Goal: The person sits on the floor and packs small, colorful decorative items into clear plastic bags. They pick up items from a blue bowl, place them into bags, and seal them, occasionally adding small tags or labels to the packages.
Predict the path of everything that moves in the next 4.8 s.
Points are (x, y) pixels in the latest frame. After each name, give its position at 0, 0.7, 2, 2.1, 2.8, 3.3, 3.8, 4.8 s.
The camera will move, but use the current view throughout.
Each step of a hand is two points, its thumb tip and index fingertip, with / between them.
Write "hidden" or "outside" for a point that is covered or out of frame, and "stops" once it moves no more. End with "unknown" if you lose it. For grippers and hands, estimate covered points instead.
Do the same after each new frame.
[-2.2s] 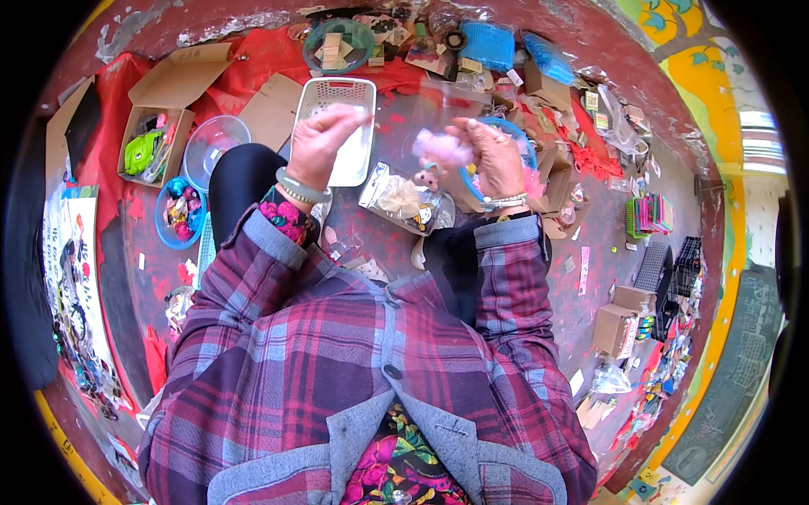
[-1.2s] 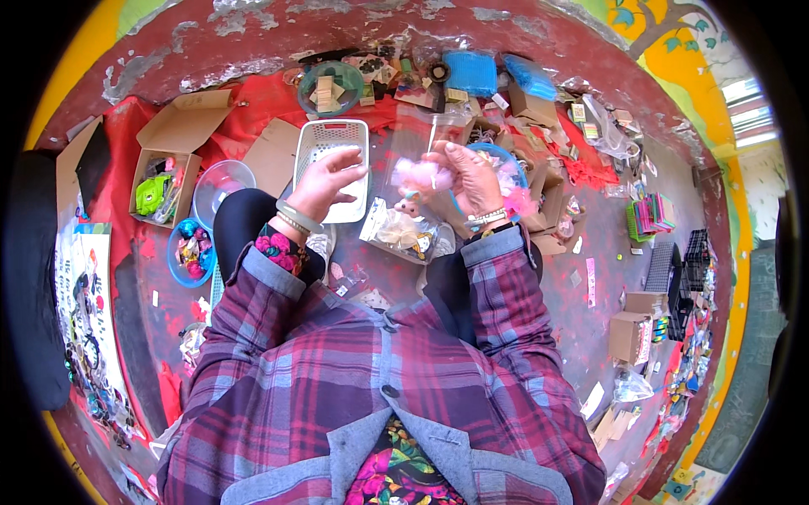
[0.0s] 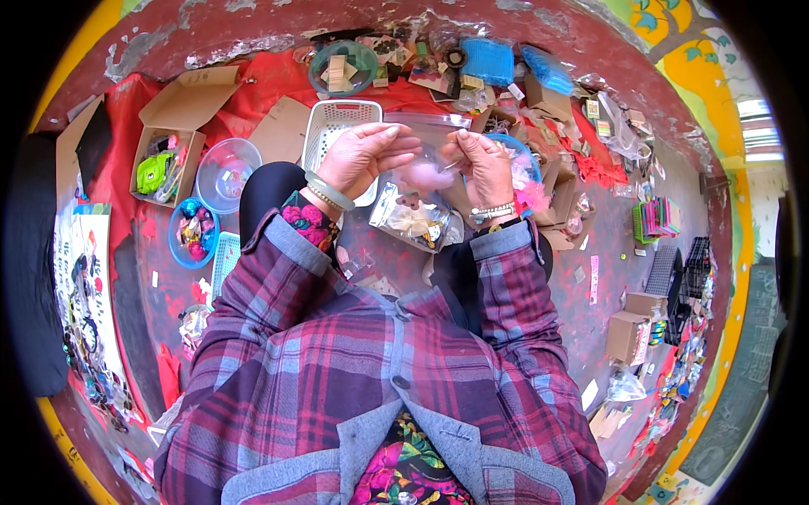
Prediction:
thin peel-off plastic strip: hidden (412, 143) (480, 142) (542, 161) (545, 350) hidden hidden hidden
left hand: (389, 127)/(407, 129) (402, 147)/(418, 141) (391, 143)/(407, 139) (390, 140)/(405, 138) (390, 139)/(402, 134) (389, 139)/(400, 136) (391, 141)/(401, 138) (399, 143)/(411, 142)
right hand: (463, 134)/(452, 136) (421, 154)/(421, 141) (519, 143)/(518, 139) (561, 170)/(559, 167) (561, 348)/(559, 347) (532, 358)/(527, 360) (547, 354)/(534, 359) (556, 372)/(560, 365)

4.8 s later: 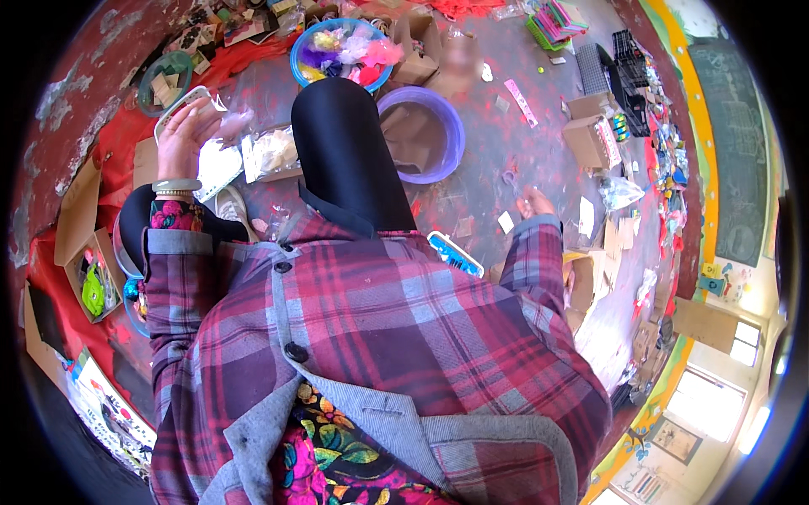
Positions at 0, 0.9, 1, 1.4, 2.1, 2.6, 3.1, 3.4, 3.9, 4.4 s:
clear bag with pink fluffy ornament: (233, 125) (230, 126) (227, 133) (226, 172) (244, 189) (242, 193) (240, 186) (238, 185) (237, 181) (238, 177)
left hand: (197, 107)/(210, 96) (176, 121)/(192, 105) (175, 123)/(193, 105) (167, 167)/(188, 145) (193, 170)/(208, 148) (185, 172)/(200, 159) (196, 173)/(196, 151) (199, 176)/(197, 139) (197, 167)/(202, 145) (200, 166)/(203, 149)
right hand: (524, 203)/(524, 194) (438, 105)/(436, 93) (410, 94)/(412, 74) (238, 152)/(231, 131) (262, 137)/(250, 133) (271, 131)/(258, 141) (278, 134)/(262, 151) (279, 135)/(263, 150) (280, 140)/(263, 157) (278, 126)/(260, 127)

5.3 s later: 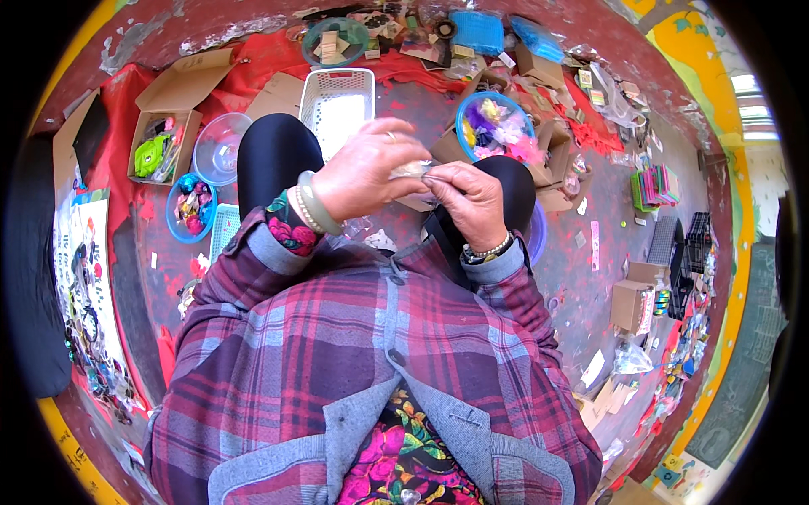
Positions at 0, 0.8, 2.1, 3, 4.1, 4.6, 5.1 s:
clear bag with pink fluffy ornament: (415, 181) (482, 172) (400, 119) (403, 172) stops
left hand: (416, 185)/(429, 155) (318, 112)/(328, 110) (394, 135)/(402, 123) (352, 126)/(359, 120) (362, 136)/(369, 134) (359, 137)/(367, 135) (351, 127)/(361, 130)
right hand: (434, 182)/(432, 176) (541, 156)/(529, 153) (438, 142)/(432, 139) (430, 170)/(432, 158) (400, 184)/(395, 176) (401, 178)/(397, 166) (507, 125)/(505, 123)

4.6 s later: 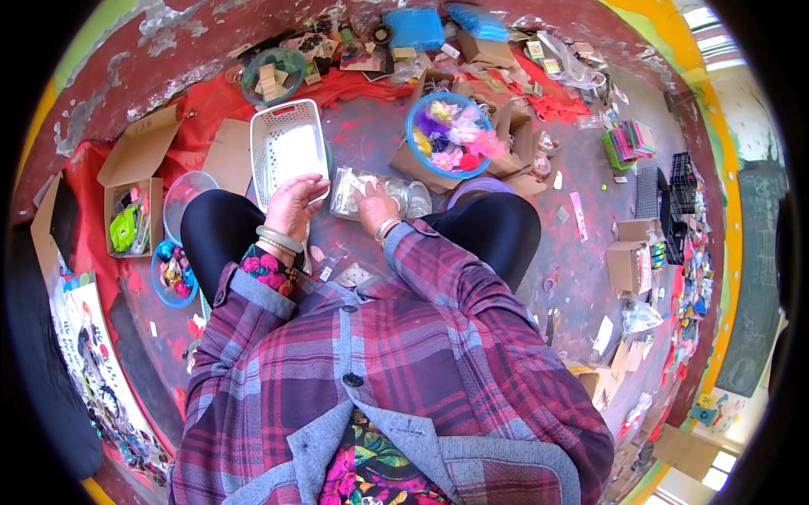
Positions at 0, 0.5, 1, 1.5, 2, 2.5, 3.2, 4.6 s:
left hand: (309, 182)/(317, 176) (299, 173)/(310, 173) (223, 123)/(236, 125) (295, 188)/(296, 193) (333, 193)/(329, 188) (331, 159)/(333, 168) (315, 157)/(316, 158) (306, 154)/(303, 154)
right hand: (365, 203)/(358, 192) (459, 127)/(457, 125) (474, 102)/(470, 105) (428, 109)/(426, 108) (414, 112)/(412, 110) (409, 114)/(406, 112) stops

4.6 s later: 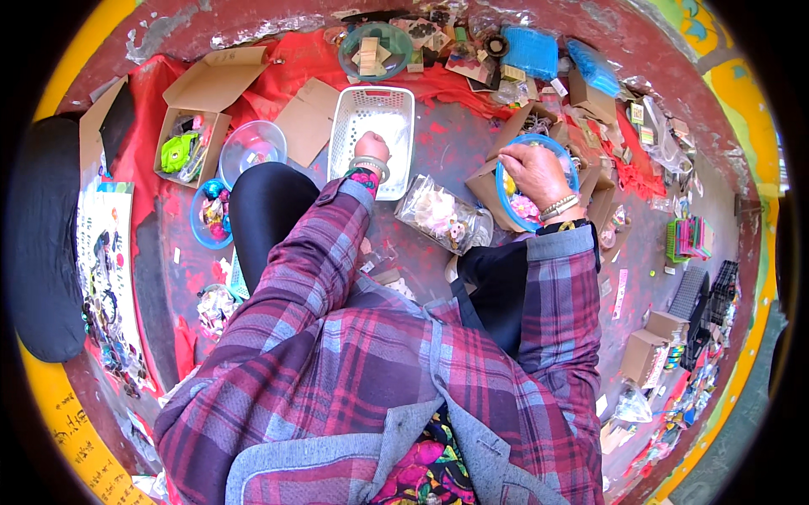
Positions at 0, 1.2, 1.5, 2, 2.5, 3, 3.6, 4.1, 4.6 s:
empty clear plastic bag: (375, 130) (379, 110) (348, 134) (386, 153) (409, 158) (408, 180) (425, 216) (418, 217) (415, 214)
left hand: (385, 144)/(383, 144) (362, 92)/(380, 85) (310, 130)/(359, 97) (299, 144)/(303, 146) (321, 144)/(336, 147) (360, 170)/(367, 172) (404, 188)/(404, 187) (411, 190)/(411, 185) (404, 199)/(409, 190)
right hand: (505, 157)/(504, 156) (496, 149)/(494, 145) (476, 138)/(441, 127) (463, 174)/(444, 167) (485, 182)/(465, 173) (481, 176)/(500, 143) (466, 193)/(462, 189) (446, 201)/(438, 199) (442, 204)/(439, 196)

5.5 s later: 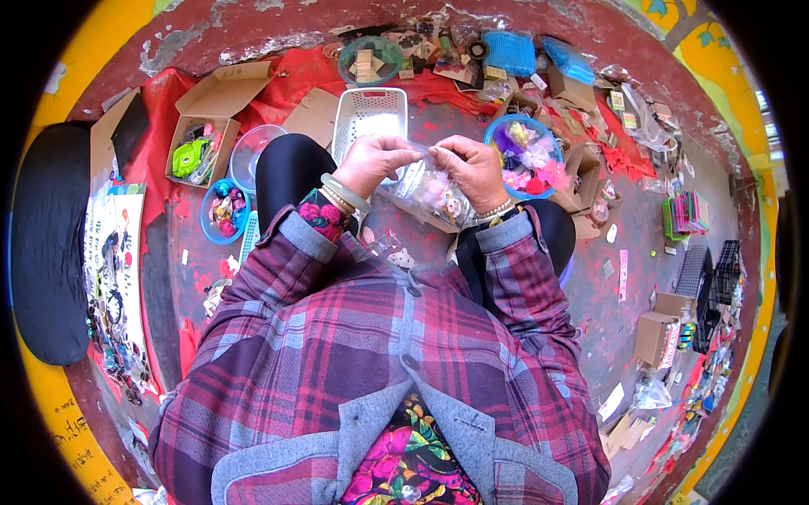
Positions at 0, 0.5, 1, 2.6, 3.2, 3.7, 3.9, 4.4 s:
empty clear plastic bag: (413, 178) (427, 166) (436, 157) (428, 181) (425, 181) (415, 188) (406, 183) (419, 181)
left hand: (419, 154)/(414, 156) (412, 151)/(416, 147) (420, 162)/(436, 150) (425, 175)/(424, 175) (417, 178)/(422, 175) (415, 188)/(422, 184) (408, 167)/(411, 165) (408, 159)/(409, 158)
right hand: (434, 152)/(435, 154) (451, 133)/(453, 133) (460, 132)/(444, 134) (431, 182)/(444, 178) (426, 177)/(442, 176) (418, 185)/(425, 172) (414, 177)/(412, 157) (411, 191)/(412, 179)

